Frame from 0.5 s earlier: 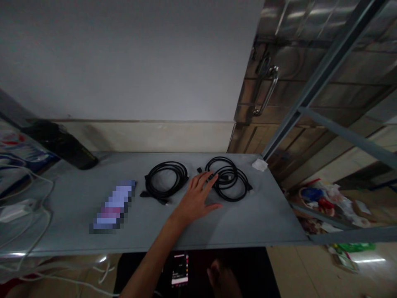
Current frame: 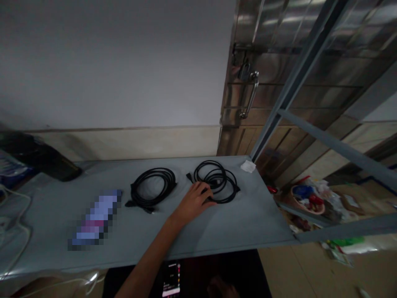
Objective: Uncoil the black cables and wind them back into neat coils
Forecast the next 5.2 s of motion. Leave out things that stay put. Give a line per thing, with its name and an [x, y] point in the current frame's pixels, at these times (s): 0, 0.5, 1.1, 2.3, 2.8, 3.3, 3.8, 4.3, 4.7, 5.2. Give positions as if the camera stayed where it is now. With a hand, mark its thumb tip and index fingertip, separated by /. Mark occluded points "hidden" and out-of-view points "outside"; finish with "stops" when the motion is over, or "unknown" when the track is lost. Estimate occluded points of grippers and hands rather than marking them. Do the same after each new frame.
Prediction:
black cable: [221, 185] [209, 201] [187, 212] hidden [215, 250] [202, 228] [163, 238] [149, 180] [155, 186] [156, 185]
left hand: [216, 205]/[213, 198] [196, 218]/[197, 222] [178, 213]/[176, 215] unknown

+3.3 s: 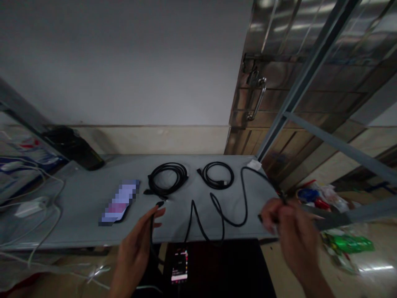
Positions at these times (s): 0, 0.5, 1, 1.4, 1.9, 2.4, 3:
black cable: [214, 211] [180, 218] [166, 170] [169, 177] stops
left hand: [154, 223]/[157, 208] [159, 215]/[167, 217] [156, 171]/[155, 166] [156, 176]/[154, 167] [155, 172]/[155, 171] [140, 172]/[146, 170] [160, 177]/[159, 168]

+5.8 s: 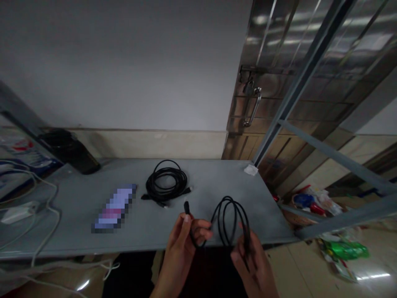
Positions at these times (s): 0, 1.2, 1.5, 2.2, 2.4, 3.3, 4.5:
black cable: [227, 221] [231, 205] [236, 213] [207, 212] [221, 205] [198, 168] hidden
bundle of coiled black cables: [167, 183] [167, 183] [167, 183] [167, 183] [170, 183] [192, 177] [193, 176]
left hand: [194, 217]/[195, 221] [113, 215]/[116, 214] [158, 213]/[163, 217] [173, 188]/[170, 183] [162, 180]/[155, 168] unknown

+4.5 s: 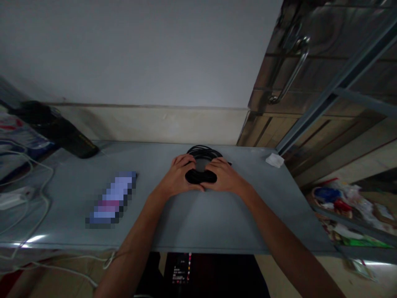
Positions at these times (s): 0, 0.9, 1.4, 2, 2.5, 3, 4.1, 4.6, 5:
bundle of coiled black cables: [202, 166] [200, 166] [199, 166] [199, 167] [199, 167] [199, 167] [200, 166] [226, 154] [226, 154]
left hand: [204, 192]/[197, 174] [189, 177]/[190, 176] [185, 160]/[184, 151] [180, 165]/[186, 152] [166, 152]/[171, 150] [160, 151]/[165, 150] stops
right hand: [202, 184]/[205, 176] [210, 180]/[206, 176] [212, 160]/[218, 149] [213, 161]/[210, 154] [232, 146]/[228, 143] [243, 144]/[237, 142] [193, 186]/[197, 177] [211, 166]/[217, 162] [219, 154]/[220, 158]

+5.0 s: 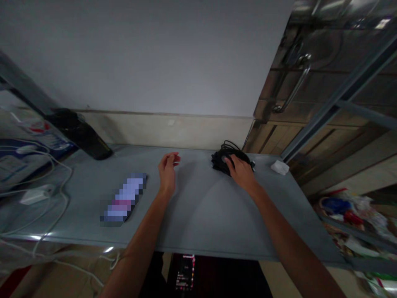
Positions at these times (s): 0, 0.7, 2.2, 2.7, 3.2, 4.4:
black cable: hidden hidden [218, 140] [223, 138] [218, 146] [186, 156]
left hand: [173, 155]/[178, 155] [191, 164]/[198, 156] [169, 158]/[169, 153] [166, 159]/[167, 154] [166, 159]/[168, 153] [174, 150]/[178, 155]

